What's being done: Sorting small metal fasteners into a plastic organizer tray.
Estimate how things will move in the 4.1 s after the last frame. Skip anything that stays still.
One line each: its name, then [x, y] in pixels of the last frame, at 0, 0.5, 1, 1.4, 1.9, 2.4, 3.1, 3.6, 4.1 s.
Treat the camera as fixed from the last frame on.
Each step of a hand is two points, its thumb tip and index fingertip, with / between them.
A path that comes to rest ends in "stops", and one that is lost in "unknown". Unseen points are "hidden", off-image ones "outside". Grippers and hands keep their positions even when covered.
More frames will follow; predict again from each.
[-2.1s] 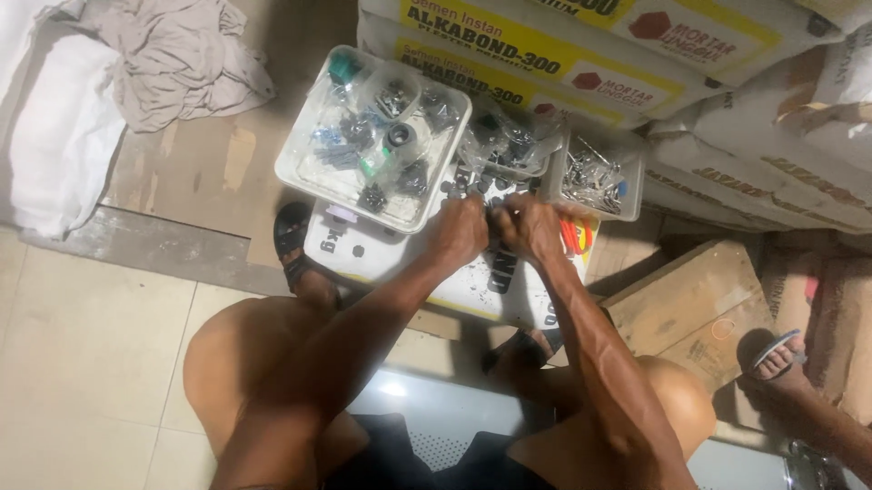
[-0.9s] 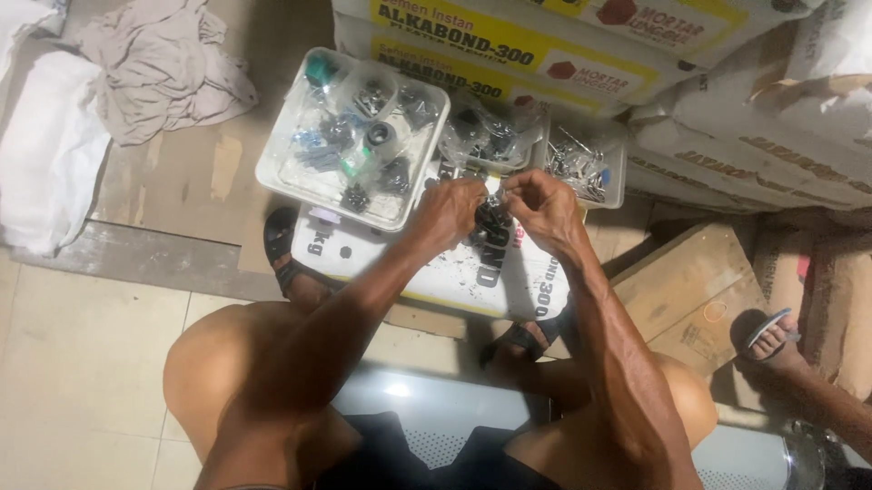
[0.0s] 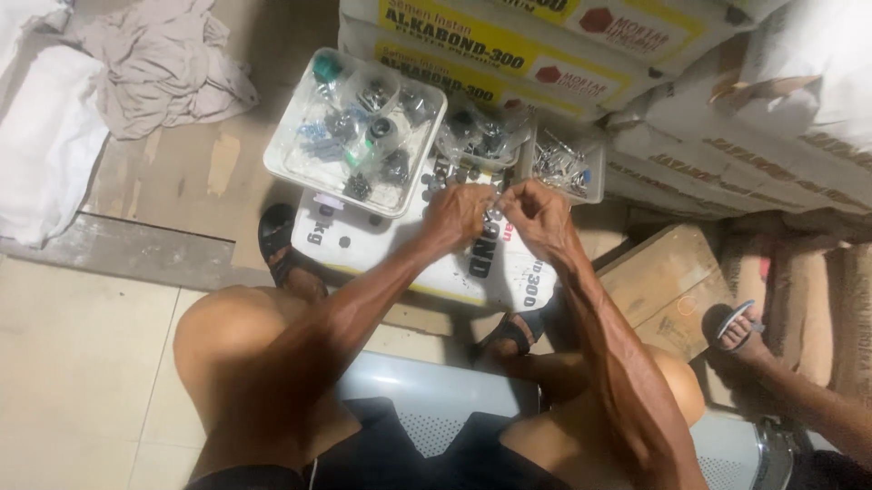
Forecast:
small metal screw: [495, 207] [520, 201] hidden hidden hidden hidden hidden hidden hidden
small metal screw: hidden hidden hidden hidden hidden hidden [506, 202] [503, 202] [484, 197]
left hand: [485, 209]/[484, 215] [514, 198]/[514, 196] [472, 202]/[471, 203] [436, 235]/[440, 230] [433, 232]/[433, 226] [456, 232]/[453, 233] [491, 193]/[482, 183] [493, 193]/[496, 190] [469, 201]/[483, 197]
right hand: [506, 207]/[503, 202] [527, 208]/[536, 197] [512, 222]/[514, 219] [495, 230]/[493, 228] [516, 232]/[514, 228] [517, 231]/[517, 229] [523, 215]/[517, 197] [512, 213]/[505, 200] [490, 203]/[498, 200]

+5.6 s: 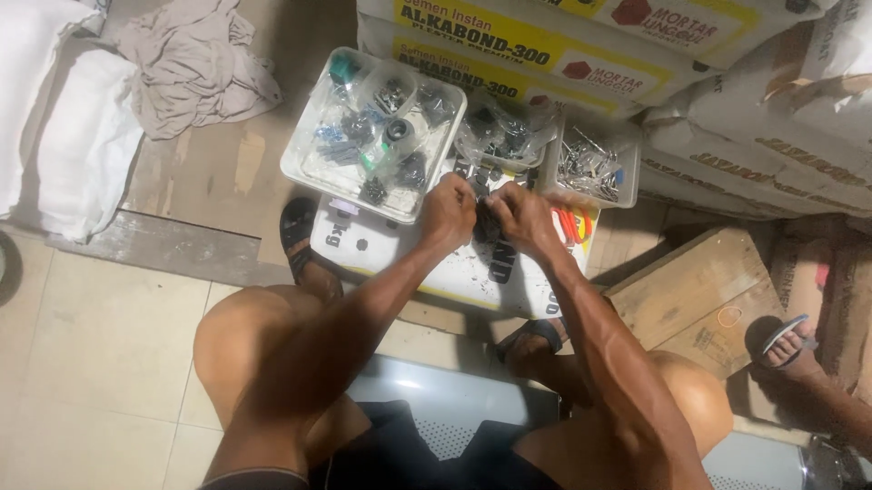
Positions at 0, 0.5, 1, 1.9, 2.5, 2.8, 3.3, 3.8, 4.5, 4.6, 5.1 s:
left hand: [468, 194]/[470, 197] [469, 196]/[472, 185] [472, 188]/[473, 183] [483, 191]/[489, 186] [465, 220]/[461, 224] [462, 233]/[471, 236] [475, 232]/[477, 242] [475, 200]/[481, 195] [493, 207]/[499, 202] [490, 204]/[496, 198] [476, 237]/[477, 244]
right hand: [488, 205]/[490, 207] [492, 237]/[489, 227] [503, 204]/[497, 198] [493, 195]/[493, 173] [498, 224]/[500, 213] [499, 250]/[495, 244] [501, 229]/[505, 232] [508, 215]/[504, 212] [507, 212]/[504, 203] [505, 204]/[504, 189] [491, 209]/[501, 207]

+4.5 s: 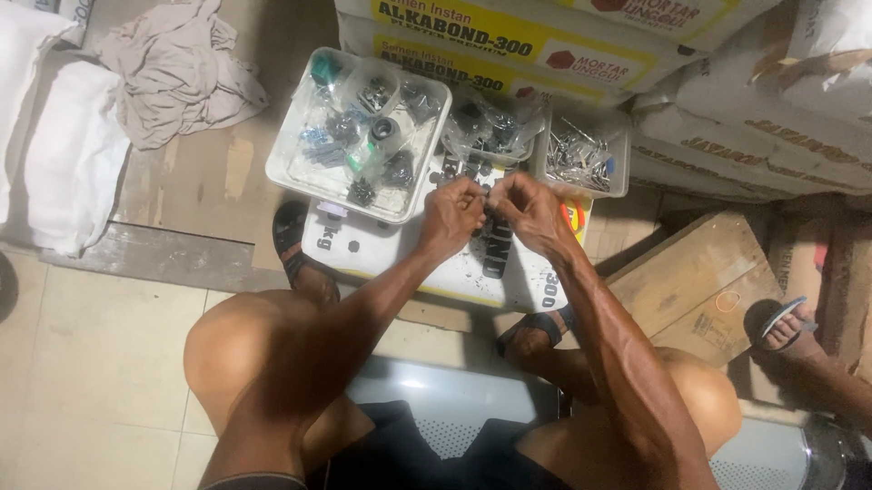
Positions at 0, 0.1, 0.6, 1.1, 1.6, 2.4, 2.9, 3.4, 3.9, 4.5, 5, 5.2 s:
small metal screw: hidden hidden hidden hidden [468, 223] [480, 195] hidden hidden hidden hidden hidden hidden
small metal screw: hidden hidden hidden hidden hidden hidden hidden hidden [477, 212] [483, 217] [484, 194] [481, 185]
left hand: [482, 200]/[488, 195] [479, 197]/[484, 191] [467, 232]/[468, 238] [469, 233]/[471, 237] [459, 218]/[460, 214] [474, 200]/[479, 196] [455, 235]/[453, 237] [471, 227]/[471, 232] [466, 210]/[470, 208] [475, 213]/[480, 216] [483, 196]/[490, 195] [469, 190]/[479, 184]
right hand: [496, 205]/[492, 196] [493, 197]/[491, 181] [482, 202]/[492, 200] [489, 237]/[491, 232] [480, 235]/[475, 232] [485, 199]/[481, 190] [479, 204]/[483, 196] [505, 239]/[504, 231] [491, 226]/[497, 233] [488, 225]/[494, 232] [490, 205]/[483, 184] [485, 188]/[483, 181]

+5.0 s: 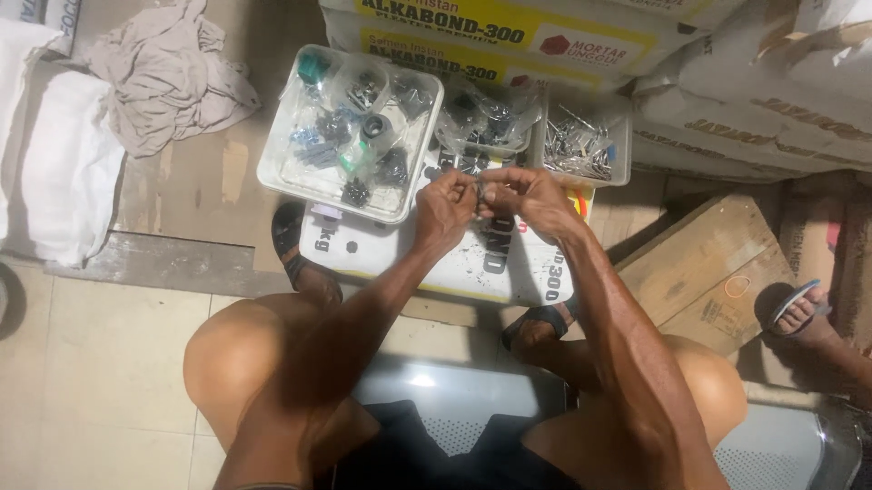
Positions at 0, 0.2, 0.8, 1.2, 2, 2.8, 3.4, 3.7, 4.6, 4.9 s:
left hand: [480, 191]/[486, 189] [465, 185]/[475, 179] [449, 229]/[449, 230] [450, 236]/[452, 232] [461, 215]/[460, 218] [461, 204]/[463, 200] [463, 205]/[470, 201] [451, 228]/[451, 231] [466, 225]/[463, 226] [476, 218]/[473, 226]
right hand: [486, 200]/[478, 179] [481, 183]/[479, 175] [498, 190]/[495, 186] [490, 202]/[489, 194] [506, 238]/[494, 216] [486, 227]/[475, 217] [475, 202]/[478, 196] [472, 189]/[474, 183] [492, 220]/[497, 208] [497, 230]/[496, 219]

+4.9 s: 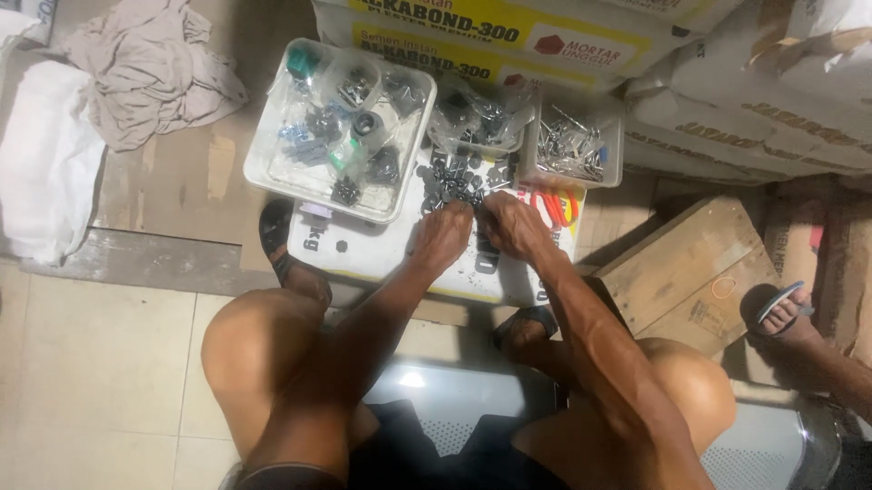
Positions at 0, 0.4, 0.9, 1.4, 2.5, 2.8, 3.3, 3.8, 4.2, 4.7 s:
small metal screw: hidden [476, 205] [466, 199] [467, 183] hidden hidden hidden hidden hidden hidden
small metal screw: hidden hidden hidden hidden hidden hidden hidden [466, 204] [475, 187] hidden
left hand: [467, 216]/[464, 225] [459, 198]/[464, 197] [457, 196]/[460, 194] [460, 189]/[470, 188] [441, 221]/[441, 227] [469, 221]/[469, 227] [470, 208]/[474, 210] [454, 195]/[453, 186] [467, 190]/[473, 184] [447, 197]/[450, 194]
right hand: [488, 228]/[488, 218] [493, 215]/[482, 203] [482, 210]/[468, 203] [472, 194]/[468, 179] [489, 209]/[485, 196] [501, 228]/[505, 210] [503, 211]/[504, 210] [485, 207]/[488, 213] [483, 198]/[480, 192] [466, 187]/[475, 186]

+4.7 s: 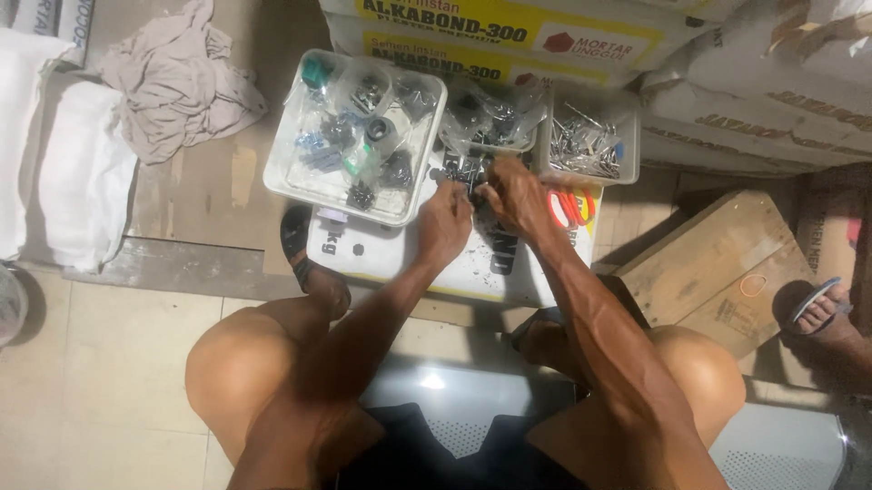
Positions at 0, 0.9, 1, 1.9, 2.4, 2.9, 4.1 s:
small metal screw: hidden hidden hidden [504, 204] [489, 173] [506, 171] hidden
left hand: [462, 200]/[465, 196] [499, 224]/[504, 228] [504, 227]/[504, 231] [489, 199]/[487, 193] [490, 177]/[492, 178] [495, 167]/[501, 162] [463, 218]/[465, 217]
right hand: [481, 189]/[490, 188] [534, 214]/[535, 181] [524, 208]/[519, 195] [518, 195]/[512, 189] [503, 186]/[495, 170] [515, 175]/[513, 150] [518, 235]/[515, 228]

